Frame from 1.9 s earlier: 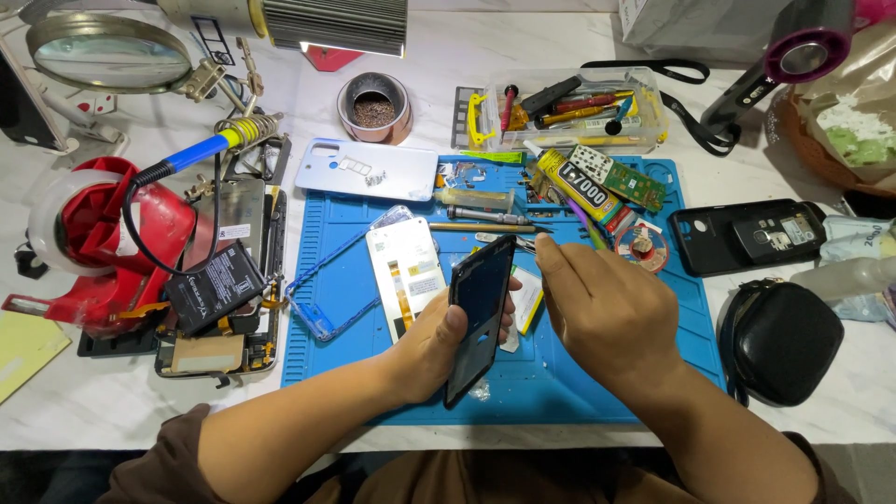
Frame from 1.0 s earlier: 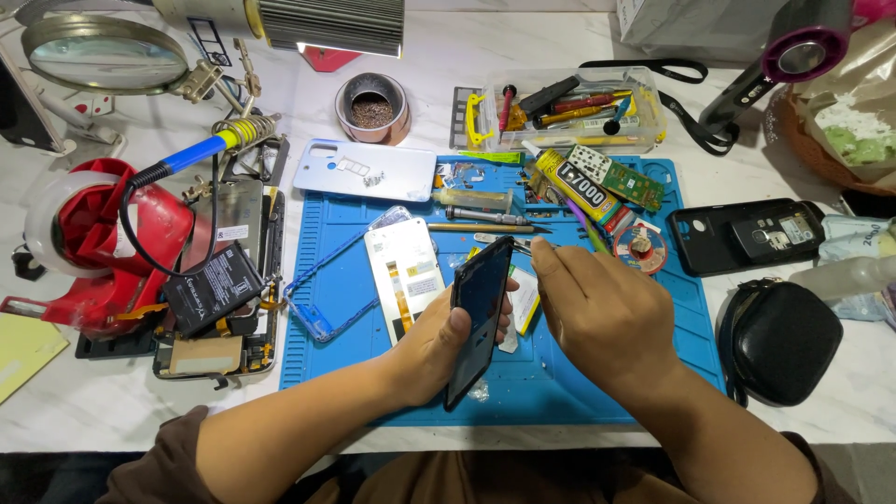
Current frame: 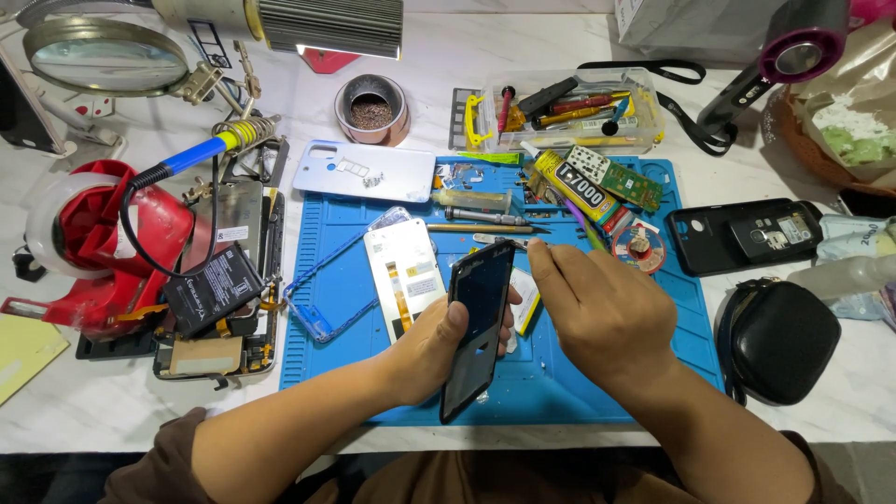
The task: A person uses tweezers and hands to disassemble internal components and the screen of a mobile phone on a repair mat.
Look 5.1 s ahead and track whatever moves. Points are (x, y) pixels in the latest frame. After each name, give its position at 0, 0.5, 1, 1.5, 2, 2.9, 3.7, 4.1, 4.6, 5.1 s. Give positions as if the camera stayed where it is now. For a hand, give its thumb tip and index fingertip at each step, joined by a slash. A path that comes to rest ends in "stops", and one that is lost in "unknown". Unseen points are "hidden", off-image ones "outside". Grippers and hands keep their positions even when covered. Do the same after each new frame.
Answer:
black and grey phone chassis: (477, 329) (474, 334) (466, 323) (467, 331) (466, 335) (464, 346) (470, 343) (465, 332) (468, 329) (474, 335)
curved metal tweezers with perforated handle: hidden hidden (555, 254) (548, 249) (551, 256) (555, 267) (554, 281) (564, 253) (555, 262) (548, 280)
left hand: (460, 297)/(519, 315) (457, 277)/(521, 322) (421, 256)/(520, 296) (412, 265)/(524, 309) (414, 273)/(524, 319) (417, 275)/(525, 340) (421, 280)/(524, 341) (407, 277)/(518, 317) (420, 283)/(526, 303) (419, 278)/(527, 300)
right hand: (574, 253)/(527, 238) (569, 259)/(534, 249) (567, 246)/(547, 246) (547, 256)/(520, 236) (549, 261)/(512, 246) (551, 271)/(513, 258) (547, 283)/(517, 268) (571, 248)/(534, 246) (539, 258)/(537, 241) (530, 261)/(528, 252)

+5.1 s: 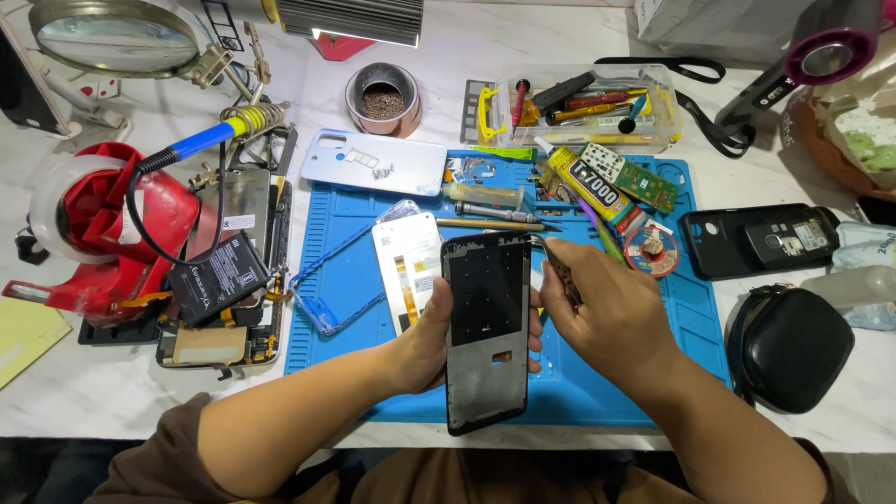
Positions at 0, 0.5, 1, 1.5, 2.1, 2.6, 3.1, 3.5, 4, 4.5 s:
black and grey phone chassis: (487, 333) (488, 334) (484, 333) (476, 323) (495, 371) (553, 458) (551, 439) stops
curved metal tweezers with perforated handle: (566, 279) (563, 279) (562, 284) (570, 245) (653, 247) (680, 369) (695, 365) (661, 375) (659, 389) (661, 391)
left hand: (433, 273)/(542, 299) (433, 275)/(540, 302) (430, 270)/(535, 308) (427, 242)/(539, 303) (494, 291)/(551, 373) (538, 358)/(613, 447) (527, 351)/(605, 426) stops
right hand: (547, 259)/(545, 250) (548, 259)/(545, 251) (540, 266)/(540, 259) (575, 244)/(553, 225) (658, 235)/(654, 209) (655, 363)/(691, 335) (695, 366)/(685, 360) (627, 369)/(645, 365) (624, 379)/(651, 377) (624, 381)/(650, 376)

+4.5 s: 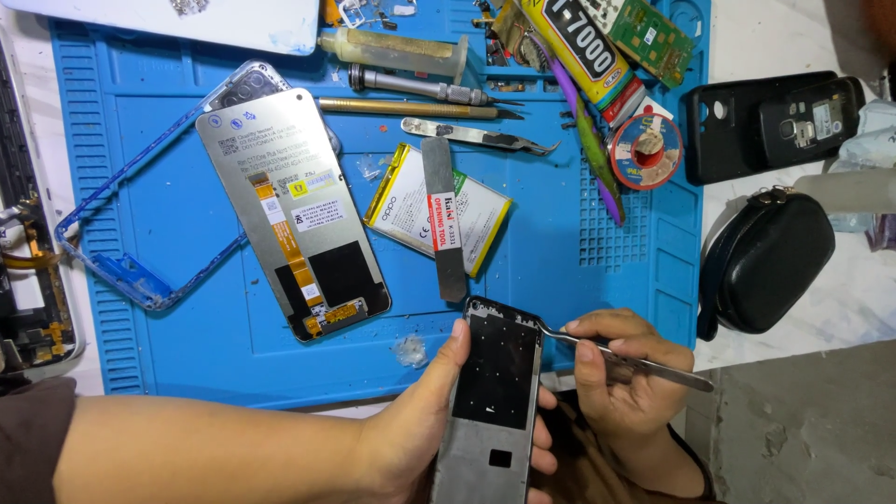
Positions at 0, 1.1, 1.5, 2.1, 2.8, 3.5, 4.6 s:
right hand: (585, 344)/(619, 343) (578, 338)/(600, 335) (584, 334)/(611, 340) (567, 337)/(590, 337) (569, 335)/(590, 330) (577, 329)/(596, 335) (577, 331)/(595, 344)

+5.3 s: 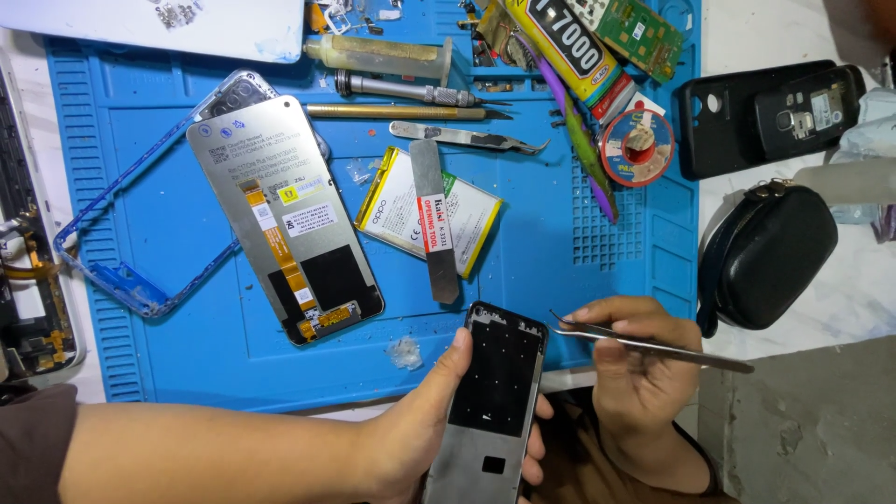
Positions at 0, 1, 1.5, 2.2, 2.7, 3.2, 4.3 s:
black and grey phone chassis: (487, 426) (486, 432) (486, 424) (466, 405) (467, 411) stops
curved metal tweezers with perforated handle: (654, 347) (681, 338) (629, 330) (634, 366) (622, 359) (617, 361) (624, 374)
left hand: (458, 326)/(548, 415) (471, 333)/(555, 423) (459, 312)/(551, 418) (433, 299)/(535, 388) (441, 307)/(538, 396) (444, 310)/(535, 399) (445, 311)/(534, 404)
right hand: (607, 338)/(619, 325) (651, 327)/(651, 325) (577, 331)/(585, 316) (596, 351)/(595, 336) (579, 338)/(583, 331) (575, 340)/(576, 328) (579, 350)/(582, 341)

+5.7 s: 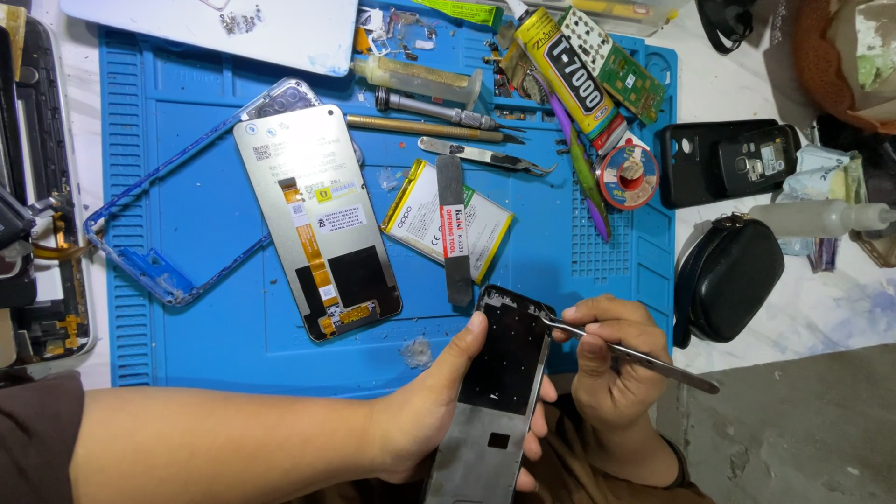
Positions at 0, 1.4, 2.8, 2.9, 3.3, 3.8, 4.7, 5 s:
black and grey phone chassis: (491, 406) (495, 414) (499, 420) stops
curved metal tweezers with perforated handle: (633, 356) (646, 361) (653, 365) (655, 367) (659, 357) (658, 365) (649, 374) (668, 372)
left hand: (476, 310)/(552, 398) (488, 324)/(554, 406) (492, 340)/(553, 411) (494, 343)/(550, 410) (495, 345)/(553, 418) (489, 330)/(557, 414) (486, 322)/(566, 415) (486, 324)/(565, 419)
right hand: (592, 336)/(594, 331) (605, 343)/(600, 339) (608, 347)/(605, 343) (607, 347)/(606, 343) (615, 347)/(603, 347) (618, 359)/(606, 355) (596, 345)/(602, 344) (625, 347)/(628, 341)

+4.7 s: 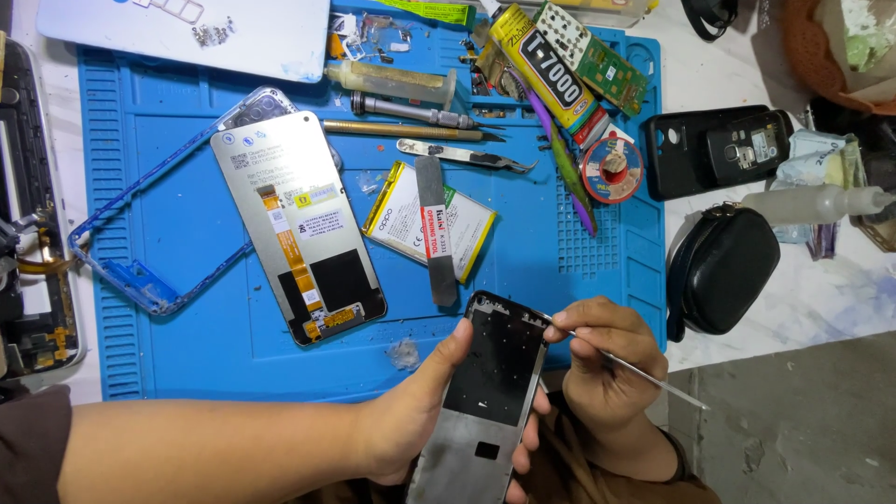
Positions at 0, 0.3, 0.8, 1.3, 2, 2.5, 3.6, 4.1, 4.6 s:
curved metal tweezers with perforated handle: (627, 365) (645, 363) (639, 363) (643, 363) (632, 363) (629, 358) (636, 374) (629, 372) (630, 364)
left hand: (465, 318)/(548, 409) (465, 320)/(548, 414) (463, 321)/(550, 413) (467, 323)/(546, 410) (473, 327)/(542, 408) (479, 332)/(542, 413) (464, 318)/(545, 409) (474, 323)/(548, 416) (474, 327)/(548, 417)
right hand: (574, 338)/(580, 337) (602, 338)/(605, 332) (591, 347)/(586, 338) (597, 344)/(596, 337) (585, 337)/(581, 336) (582, 337)/(581, 341) (590, 350)/(598, 346) (578, 352)/(589, 346) (578, 350)/(583, 345)

